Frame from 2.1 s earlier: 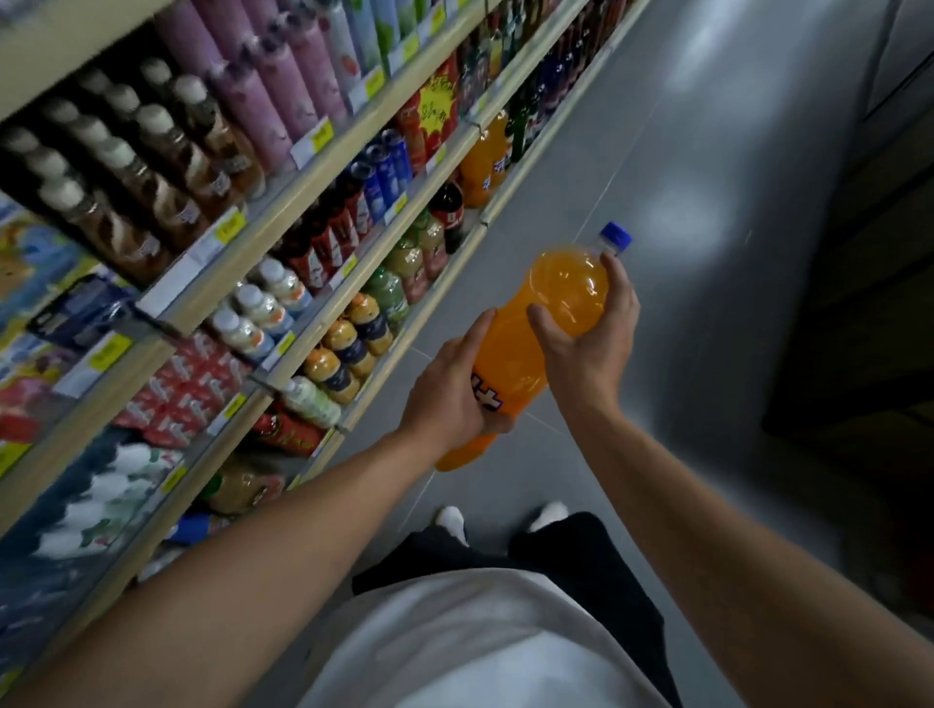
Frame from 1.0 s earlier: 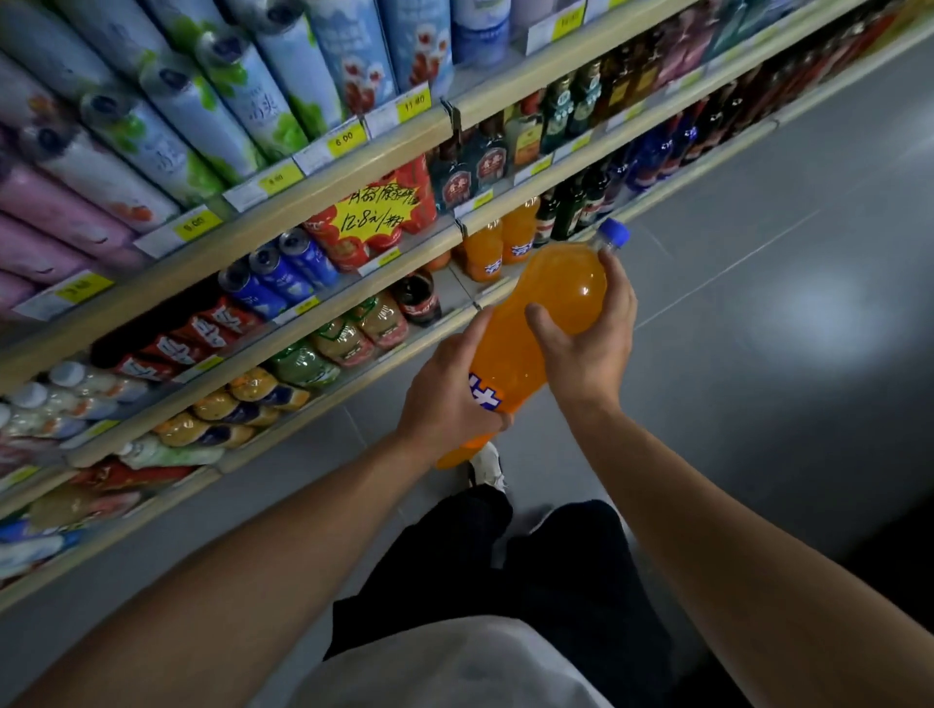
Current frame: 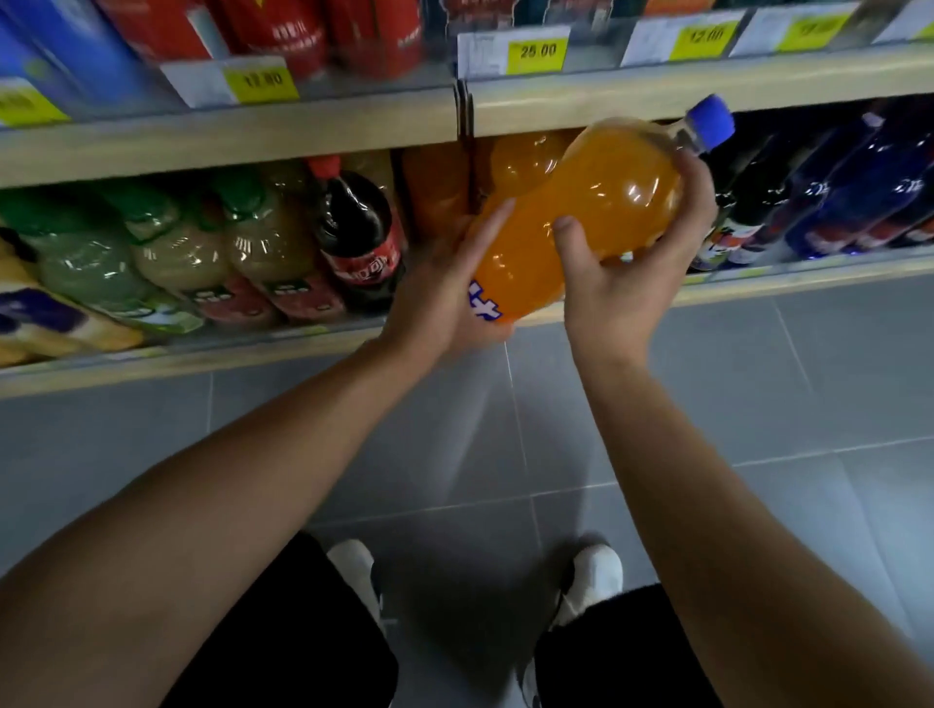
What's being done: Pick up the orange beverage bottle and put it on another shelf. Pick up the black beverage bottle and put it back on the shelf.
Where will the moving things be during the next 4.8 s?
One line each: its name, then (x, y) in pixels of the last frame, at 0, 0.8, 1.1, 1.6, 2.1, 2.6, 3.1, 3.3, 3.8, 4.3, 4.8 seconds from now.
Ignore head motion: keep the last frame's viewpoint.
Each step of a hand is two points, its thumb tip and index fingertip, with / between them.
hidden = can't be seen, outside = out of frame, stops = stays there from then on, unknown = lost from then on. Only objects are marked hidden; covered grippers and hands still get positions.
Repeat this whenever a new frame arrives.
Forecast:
orange soda bottle with blue cap: (562, 226) (512, 251) (501, 239) (478, 243) (448, 223) (443, 213) (444, 219) (445, 219) (437, 231) stops
black cola bottle with red label: (359, 241) (359, 241) (359, 241) (359, 241) (359, 241) (359, 241) (359, 241) (359, 241) (359, 241) (360, 244) (372, 258)
left hand: (511, 328)/(498, 205) (482, 307)/(466, 238) (484, 299)/(454, 231) (471, 297)/(433, 233) (458, 279)/(413, 231) (453, 275)/(412, 231) (455, 289)/(418, 229) (461, 295)/(423, 232) (391, 304)/(379, 258) (347, 287)/(305, 231) (400, 286)/(328, 224)
right hand: (568, 225)/(675, 178) (505, 264)/(568, 235) (491, 260)/(546, 223) (466, 270)/(510, 235) (445, 244)/(477, 155) (451, 225)/(465, 137) (462, 216)/(470, 140) (466, 215)/(471, 137) (387, 242)/(384, 207) (310, 189)/(331, 167) (338, 237)/(342, 200)

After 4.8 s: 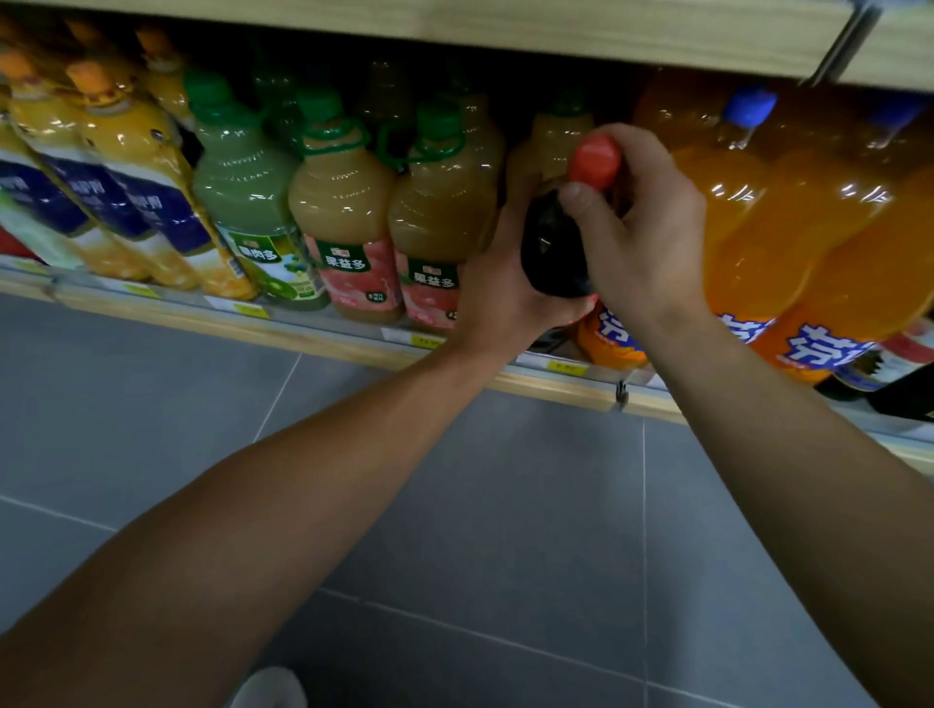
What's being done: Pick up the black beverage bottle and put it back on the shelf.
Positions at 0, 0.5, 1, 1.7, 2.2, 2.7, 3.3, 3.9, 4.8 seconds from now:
black cola bottle with red label: (562, 255) (502, 386) (513, 445) (543, 427) (545, 422) (529, 423) (401, 342) hidden hidden
left hand: (597, 294)/(534, 188) (519, 419)/(504, 280) (516, 471)/(491, 362) (517, 513)/(487, 417) (508, 519)/(481, 412) (496, 517)/(470, 417) unknown
right hand: (570, 179)/(590, 136) (516, 261)/(545, 235) (567, 349)/(587, 348) (554, 396)/(613, 363) (528, 405)/(630, 372) (521, 398)/(601, 357) unknown

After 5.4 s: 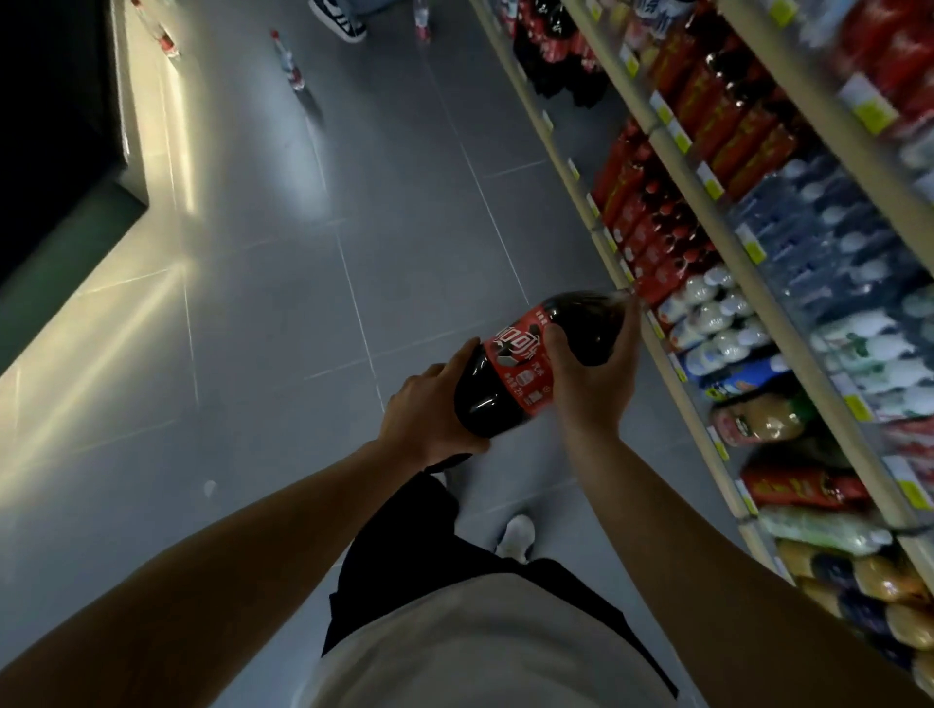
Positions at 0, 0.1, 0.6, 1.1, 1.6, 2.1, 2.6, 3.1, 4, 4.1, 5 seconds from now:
black cola bottle with red label: (531, 361) (508, 286) (477, 60) outside outside (552, 50) (571, 96) (577, 89) (564, 60) (565, 61) (565, 69)
left hand: (485, 432)/(471, 327) (471, 365)/(458, 269) (437, 116)/(446, 45) outside outside (521, 60)/(560, 38) (550, 107)/(578, 78) (553, 114)/(573, 79) (538, 97)/(553, 70) (537, 95)/(553, 69) (535, 86)/(547, 74)
right hand: (547, 313)/(626, 283) (525, 247)/(600, 220) (495, 9)/(554, 6) outside outside (560, 37)/(577, 61) (571, 86)/(587, 100) (571, 80)/(592, 86) (554, 56)/(583, 37) (552, 58)/(583, 45) (550, 73)/(580, 75)

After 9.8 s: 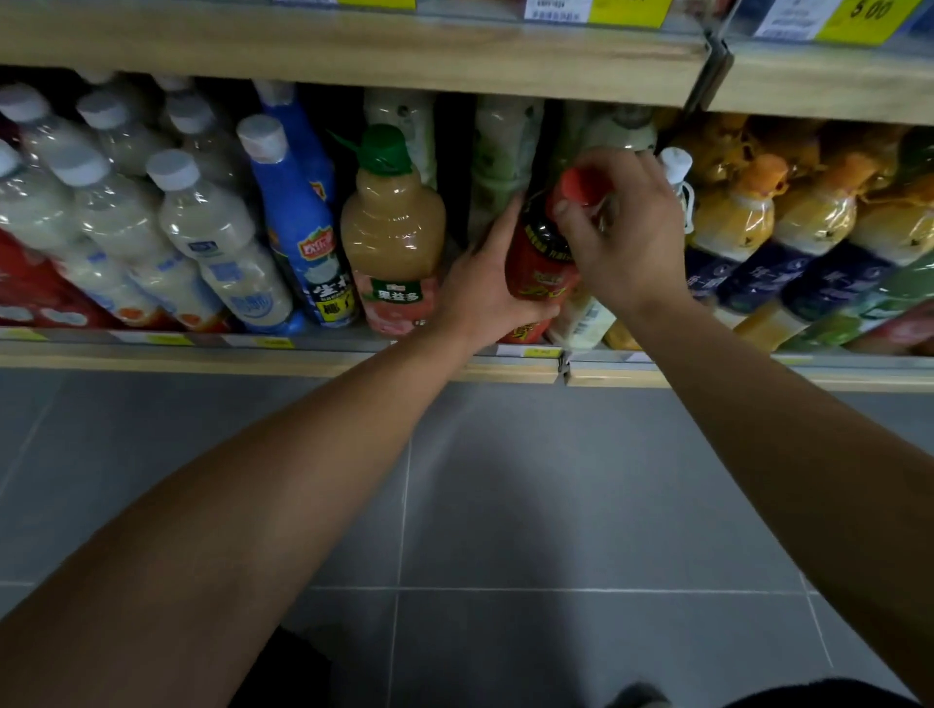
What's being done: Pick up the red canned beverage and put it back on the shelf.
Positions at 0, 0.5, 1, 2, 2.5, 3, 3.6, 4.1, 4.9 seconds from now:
red herbal tea bottle with yellow characters: (544, 255) (544, 259) (516, 385) (560, 426) (554, 418) (552, 408) (550, 442) (650, 510) hidden
left hand: (563, 309)/(518, 193) (573, 302)/(529, 197) (545, 431)/(522, 320) (523, 510)/(502, 423) (519, 499)/(503, 422) (522, 497)/(498, 423) (516, 553)/(493, 462) unknown
right hand: (566, 203)/(582, 167) (555, 236)/(584, 167) (537, 339)/(555, 298) (622, 359)/(626, 351) (589, 415)/(654, 403) (536, 396)/(622, 374) (543, 415)/(610, 378) unknown

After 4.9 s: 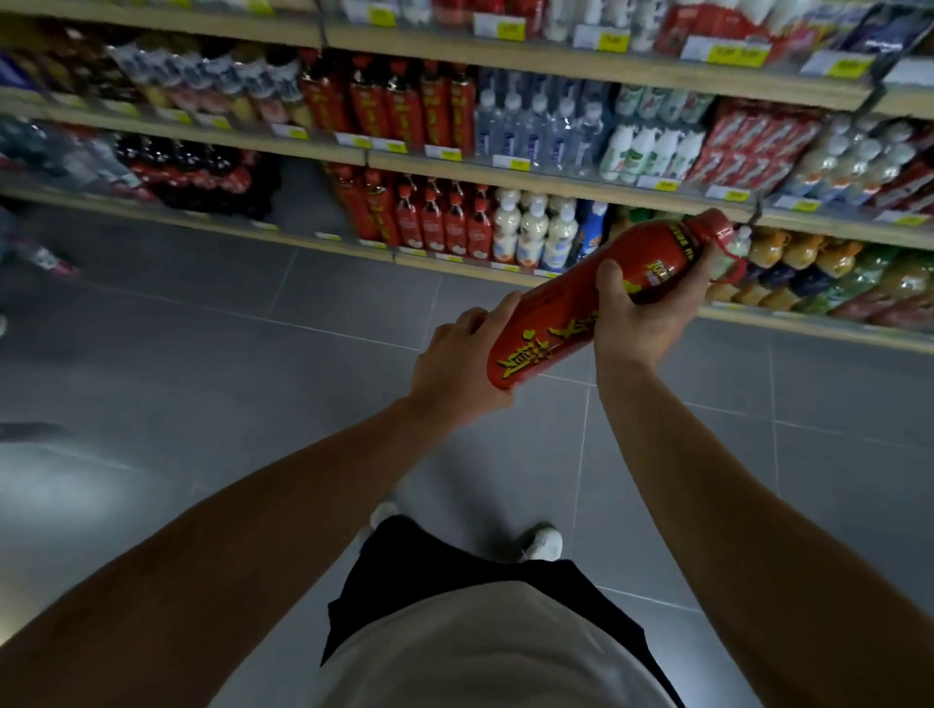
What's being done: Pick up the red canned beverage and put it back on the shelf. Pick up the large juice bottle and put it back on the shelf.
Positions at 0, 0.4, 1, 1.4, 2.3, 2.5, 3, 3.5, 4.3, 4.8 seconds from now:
red herbal tea bottle with yellow characters: (591, 302) (233, 282) (76, 145) (89, 75) (265, 173) (299, 195) (324, 202) (318, 201) (323, 190) (324, 192)
left hand: (513, 391)/(510, 292) (241, 381)/(205, 281) (91, 239)/(72, 165) (100, 168)/(94, 101) (252, 209)/(268, 172) (290, 223)/(300, 189) (332, 231)/(325, 196) (326, 225)/(325, 197) (342, 224)/(334, 198) (307, 224)/(312, 203)
right hand: (608, 264)/(705, 245) (250, 235)/(347, 201) (101, 114)/(173, 93) (117, 56)/(178, 42) (280, 167)/(313, 180) (309, 189)/(337, 200) (318, 199)/(339, 204) (310, 203)/(325, 196) (320, 205)/(327, 178) (311, 229)/(330, 207)

